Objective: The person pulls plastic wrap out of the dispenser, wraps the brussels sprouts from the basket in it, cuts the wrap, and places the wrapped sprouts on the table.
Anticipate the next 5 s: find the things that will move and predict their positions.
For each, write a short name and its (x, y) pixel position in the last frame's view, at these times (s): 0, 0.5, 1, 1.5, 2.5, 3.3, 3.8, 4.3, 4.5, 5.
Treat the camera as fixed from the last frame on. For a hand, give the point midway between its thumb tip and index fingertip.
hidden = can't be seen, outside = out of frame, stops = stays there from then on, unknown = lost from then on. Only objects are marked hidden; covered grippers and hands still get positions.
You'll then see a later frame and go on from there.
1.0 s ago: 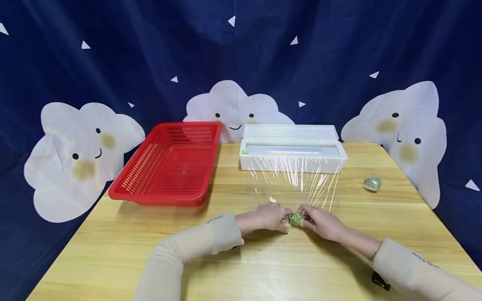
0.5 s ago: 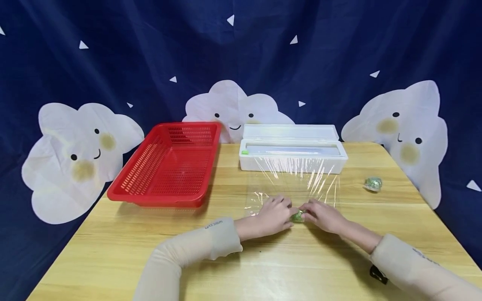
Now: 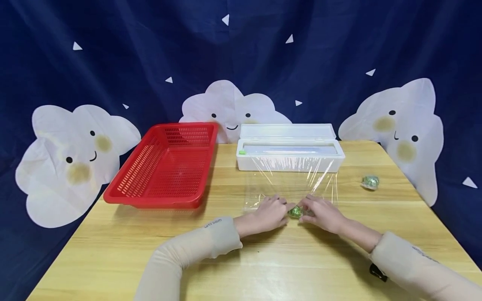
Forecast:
brussels sprout: (295, 212) (294, 209) (294, 205) (294, 200) (295, 194) (293, 191) stops
sheet of clear plastic wrap: (291, 184) (292, 182) (291, 180) (291, 179) (291, 178) (285, 177) (283, 179) (282, 180) (282, 180) (270, 181)
left hand: (292, 213) (290, 211) (290, 206) (290, 201) (293, 195) (289, 196) (288, 195) (289, 195) (288, 194) (264, 146)
right hand: (299, 215) (297, 214) (297, 208) (297, 199) (296, 190) (299, 190) (303, 188) (300, 185) (296, 184) (292, 188)

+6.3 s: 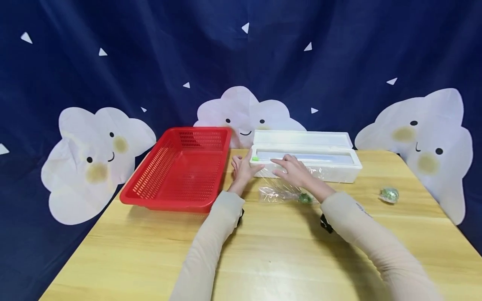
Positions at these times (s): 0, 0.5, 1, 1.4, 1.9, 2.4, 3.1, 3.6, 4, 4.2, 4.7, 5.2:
sheet of clear plastic wrap: (290, 191) (290, 191) (290, 191) (290, 191) (290, 191) (290, 191) (290, 191) (290, 191) (290, 191) (290, 191) (313, 180) (311, 180)
green slide cutter tab: (255, 158) (255, 160) hidden hidden hidden hidden (357, 162) stops
left hand: (256, 157) (258, 158) (258, 158) (258, 158) (258, 157) (259, 158) (257, 157) (258, 155) (263, 150) (293, 173) (303, 198) (303, 197)
right hand: (271, 166) (254, 157) (255, 160) (259, 160) (306, 161) (358, 164) (359, 162) (361, 155) (323, 180) (311, 191) (309, 199) (308, 197)

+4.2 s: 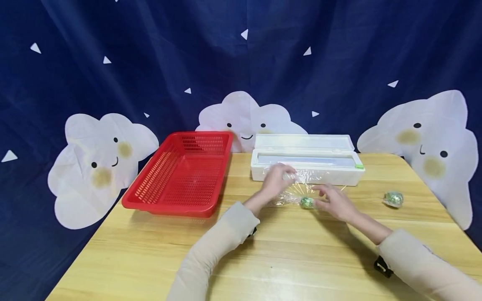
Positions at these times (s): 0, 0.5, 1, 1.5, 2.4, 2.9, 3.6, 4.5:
sheet of clear plastic wrap: (305, 193) (307, 189) (307, 190) (307, 193) (307, 194) (306, 195) (305, 204) (304, 202)
left hand: (294, 177) (305, 201) (305, 201) (306, 201) (305, 198) (304, 199) (302, 210) (300, 204)
right hand: (313, 195) (310, 203) (310, 200) (310, 198) (311, 196) (310, 198) (313, 208) (313, 195)

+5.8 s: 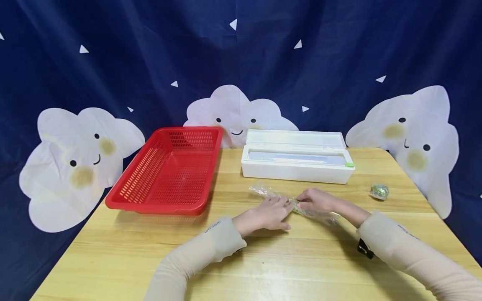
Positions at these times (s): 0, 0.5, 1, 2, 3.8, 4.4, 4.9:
brussels sprout: (294, 207) (298, 202) (298, 201) (299, 213) (297, 221) stops
sheet of clear plastic wrap: (294, 206) (296, 201) (296, 200) (299, 223) (294, 210) stops
left hand: (293, 216) (295, 207) (294, 206) (308, 197) (297, 187) (293, 221) (295, 225)
right hand: (295, 205) (298, 197) (300, 208) (298, 260) (300, 223) (305, 212) (307, 208)

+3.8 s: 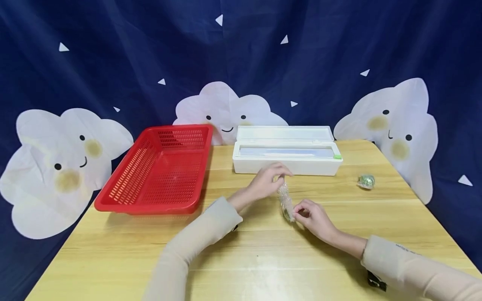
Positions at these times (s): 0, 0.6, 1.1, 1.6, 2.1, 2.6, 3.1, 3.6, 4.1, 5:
sheet of clear plastic wrap: (286, 203) (289, 204) (287, 202) (283, 199) (288, 210) (287, 212) (287, 215) (287, 211) (287, 210) (284, 207)
left hand: (288, 180) (286, 214) (287, 218) (287, 215) (285, 206) (294, 200) (293, 217) (286, 219) (282, 225) (277, 213)
right hand: (292, 216) (296, 205) (298, 200) (294, 205) (289, 215) (287, 217) (289, 229) (288, 220) (291, 206) (285, 209)

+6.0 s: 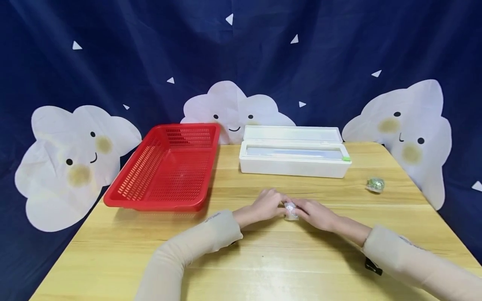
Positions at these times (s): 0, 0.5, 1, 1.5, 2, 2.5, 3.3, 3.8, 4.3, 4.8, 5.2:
brussels sprout: (291, 212) (288, 210) (290, 211) (290, 210) (290, 210) (290, 208) (295, 199) (289, 209) (290, 210) (304, 201) (333, 200)
sheet of clear plastic wrap: (291, 212) (288, 210) (290, 211) (290, 210) (290, 210) (290, 208) (295, 199) (289, 209) (290, 210) (304, 201) (333, 200)
left hand: (291, 209) (287, 213) (287, 217) (287, 215) (289, 216) (292, 210) (291, 200) (286, 208) (284, 209) (268, 210) (255, 211)
right hand: (289, 206) (291, 208) (291, 211) (291, 211) (292, 212) (296, 203) (291, 201) (289, 209) (288, 213) (305, 203) (334, 202)

